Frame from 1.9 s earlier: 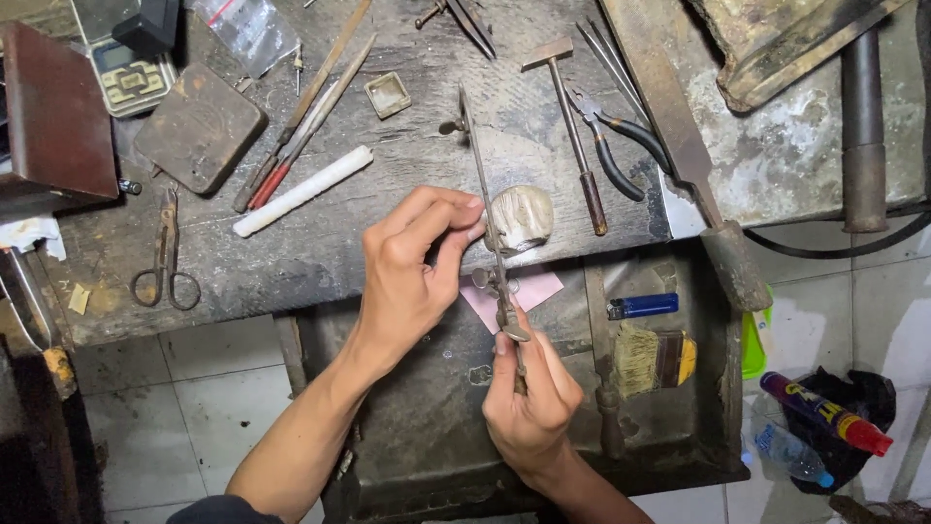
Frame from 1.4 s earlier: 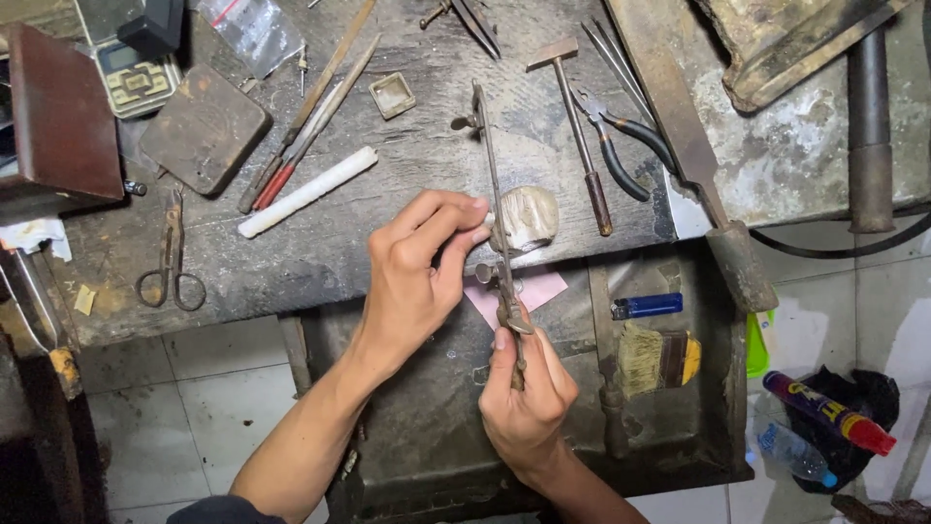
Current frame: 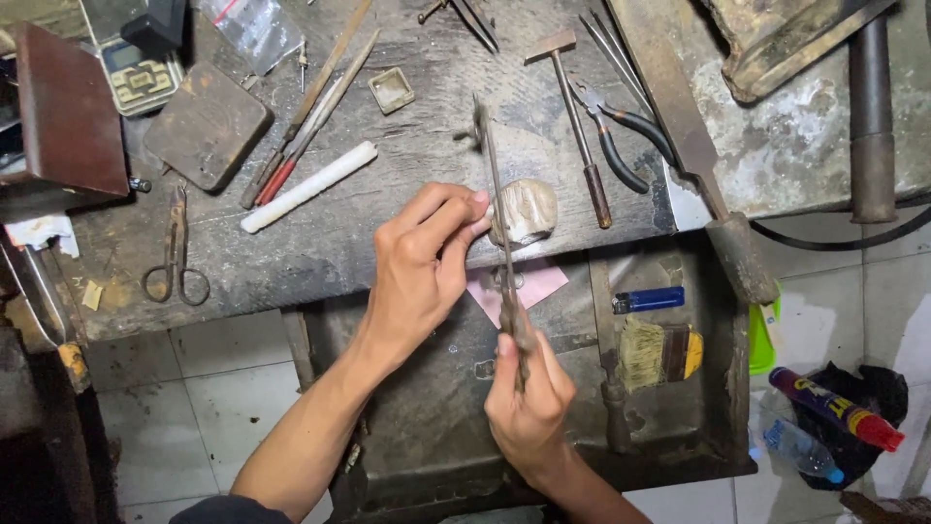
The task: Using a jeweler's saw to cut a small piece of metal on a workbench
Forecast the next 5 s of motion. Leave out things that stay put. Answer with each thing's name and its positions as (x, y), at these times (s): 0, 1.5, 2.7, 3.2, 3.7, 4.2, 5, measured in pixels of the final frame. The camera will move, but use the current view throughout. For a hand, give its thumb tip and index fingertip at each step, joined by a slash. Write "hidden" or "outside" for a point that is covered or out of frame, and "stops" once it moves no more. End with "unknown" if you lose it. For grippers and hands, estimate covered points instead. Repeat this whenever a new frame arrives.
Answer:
jeweler's saw: (505, 245) (517, 250) (523, 268) (523, 271) (535, 276) (580, 266) (582, 264)
small silver ring: (490, 211) (490, 212) (487, 212) (488, 212) (489, 212) (476, 208) (462, 217)
left hand: (479, 215)/(482, 221) (479, 215)/(482, 221) (475, 216)/(478, 221) (479, 214)/(480, 222) (479, 218)/(484, 215) (478, 220)/(472, 187) (485, 224)/(462, 215)
right hand: (503, 342)/(513, 308) (502, 342)/(504, 320) (500, 358)/(511, 320) (500, 362)/(512, 330) (504, 368)/(514, 344) (520, 362)/(534, 336) (521, 362)/(541, 338)

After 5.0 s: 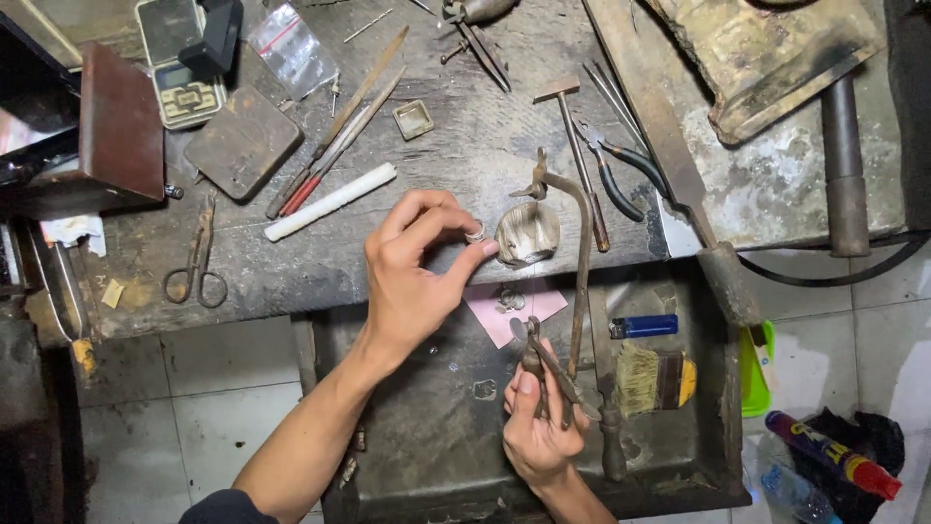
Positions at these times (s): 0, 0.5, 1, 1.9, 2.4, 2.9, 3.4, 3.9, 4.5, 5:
jeweler's saw: (582, 287) (582, 287) (526, 313) (478, 320) (549, 300) (583, 294) (580, 290) (582, 286) (588, 285) (625, 267)
small silver ring: (474, 233) (478, 242) (478, 242) (478, 242) (488, 236) (499, 230) (508, 237) (505, 235) (494, 230) (537, 224)
white wax candle stick: (330, 202) (330, 202) (375, 249) (344, 245) (304, 208) stops
left hand: (496, 239)/(475, 230) (478, 255)/(464, 238) (380, 247)/(384, 230) (339, 234)/(352, 206) (481, 253)/(491, 235) (499, 239)/(496, 221) (512, 248)/(506, 228) (509, 247)/(503, 219) (498, 237)/(490, 214) (538, 233)/(535, 214)
right hand: (521, 380)/(541, 357) (526, 381)/(544, 359) (503, 386)/(523, 364) (487, 389)/(536, 400) (505, 384)/(529, 365) (516, 382)/(539, 356) (514, 378)/(536, 355) (517, 376)/(539, 351) (521, 376)/(543, 351) (557, 370)/(577, 343)

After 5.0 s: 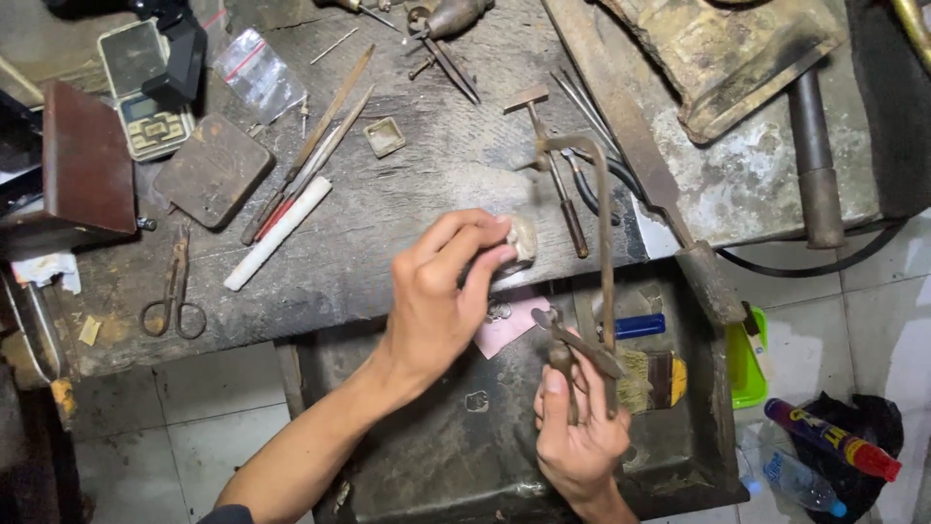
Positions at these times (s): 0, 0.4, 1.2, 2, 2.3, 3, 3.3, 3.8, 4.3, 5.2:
jeweler's saw: (605, 272) (542, 254) (519, 249) (528, 253) (521, 250) (524, 259) (543, 300) (536, 304) (530, 295) (518, 267)
left hand: (512, 247)/(507, 228) (504, 251)/(502, 246) (496, 256)/(500, 253) (499, 253)/(500, 253) (498, 253)/(501, 253) (494, 253)/(500, 255) (497, 252)/(498, 257) (498, 254)/(497, 262) (496, 254)/(497, 265) (506, 255)/(496, 232)
right hand: (545, 380)/(563, 352) (536, 363)/(537, 360) (542, 341)/(554, 310) (539, 343)/(542, 335) (540, 343)/(551, 315) (541, 355)/(553, 327) (554, 387)/(566, 363) (552, 385)/(565, 355) (549, 384)/(561, 349) (563, 358)/(550, 322)

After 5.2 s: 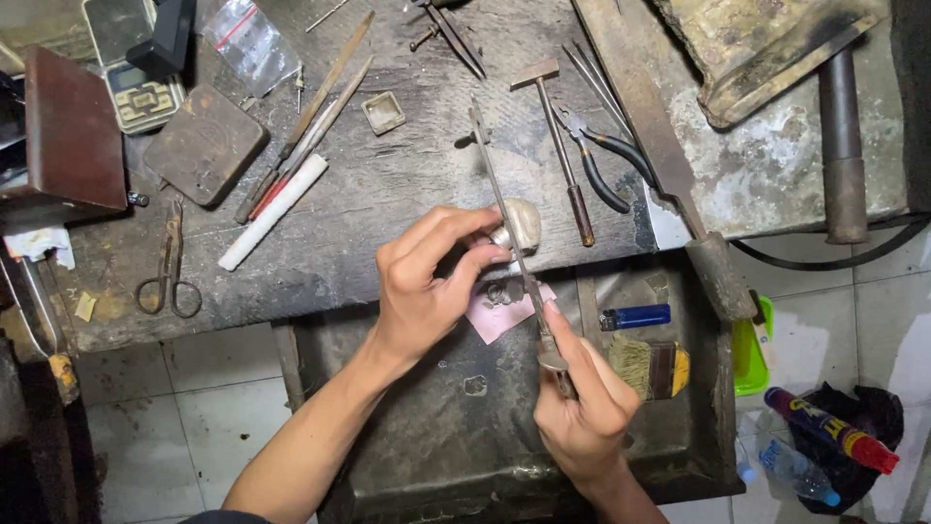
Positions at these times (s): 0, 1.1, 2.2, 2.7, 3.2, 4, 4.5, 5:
jeweler's saw: (519, 255) (550, 286) (568, 250) (575, 233) (563, 252) (562, 296) (556, 285) (552, 269)
left hand: (506, 243)/(496, 219) (496, 244)/(502, 243) stops
right hand: (562, 349)/(550, 313) (553, 371)/(562, 348) (550, 354)/(554, 323) (546, 333)/(544, 302) (551, 348)/(554, 318) (569, 383)/(575, 357) (562, 372)/(569, 343) (554, 366)/(565, 334)

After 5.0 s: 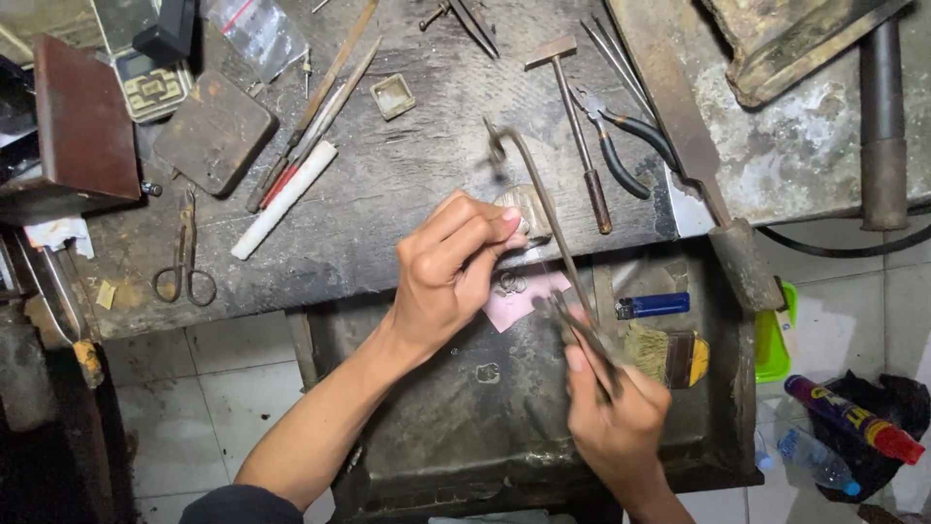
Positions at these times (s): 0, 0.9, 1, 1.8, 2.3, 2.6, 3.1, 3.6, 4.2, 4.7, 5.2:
jeweler's saw: (564, 256) (574, 229) (571, 226) (569, 274) (566, 273) (557, 256) (565, 262) (626, 257) (671, 250) (691, 257) (700, 275)
small silver ring: (521, 226) (519, 225) (520, 224) (519, 224) (520, 224) (520, 225) (518, 223) (517, 226) (519, 230) (518, 231) (501, 218)
left hand: (511, 228)/(512, 236) (516, 225)/(511, 224) (515, 223)/(512, 221) (512, 222)/(510, 234) (515, 221)/(508, 241) (516, 224)/(509, 239) (516, 226)/(507, 238) (526, 240)/(500, 234) (519, 241)/(509, 209) (519, 239)/(500, 193) (498, 235)/(477, 187)
right hand: (566, 356)/(577, 324) (574, 340)/(578, 308) (572, 335)/(576, 306) (583, 367)/(585, 343) (579, 364)/(585, 339) (566, 359)/(573, 332) (571, 357)/(578, 332) (597, 346)/(616, 318) (626, 345)/(643, 316) (636, 348)/(653, 313) (640, 371)/(660, 332)

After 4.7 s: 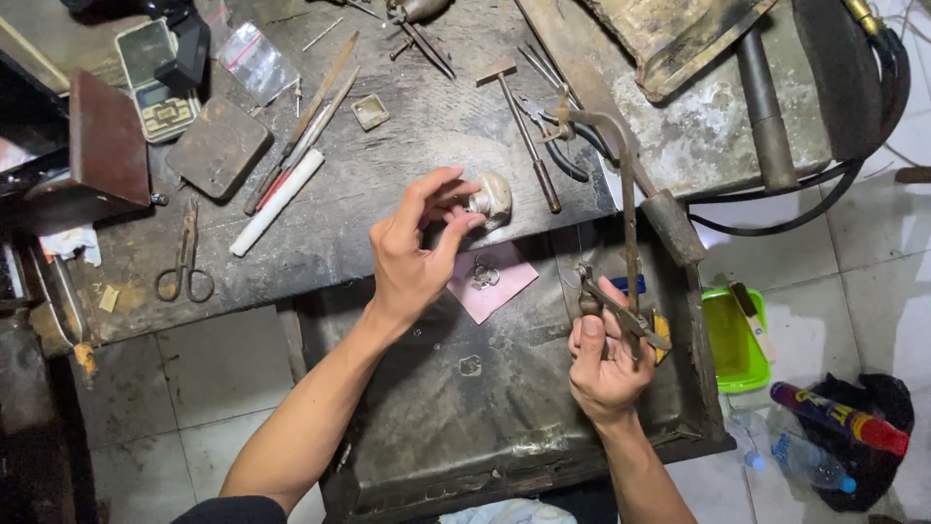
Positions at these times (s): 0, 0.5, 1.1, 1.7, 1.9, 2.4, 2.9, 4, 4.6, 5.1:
jeweler's saw: (630, 227) (639, 240) (636, 235) (572, 248) (529, 251) (515, 230) (536, 256) (516, 234) (532, 246) (510, 220)
left hand: (479, 213)/(459, 171) (462, 212)/(441, 169) (477, 214)/(470, 194) (481, 209)/(472, 210) (477, 207)/(472, 202) (477, 210)/(476, 187) stops
right hand: (595, 314)/(605, 280) (600, 332)/(614, 297) (597, 331)/(620, 298) (565, 346)/(571, 324) (545, 338)/(551, 319) (534, 319)/(533, 338) (554, 345)/(555, 320) (542, 313)/(543, 300) (560, 334)/(560, 314) (539, 305)/(534, 298)

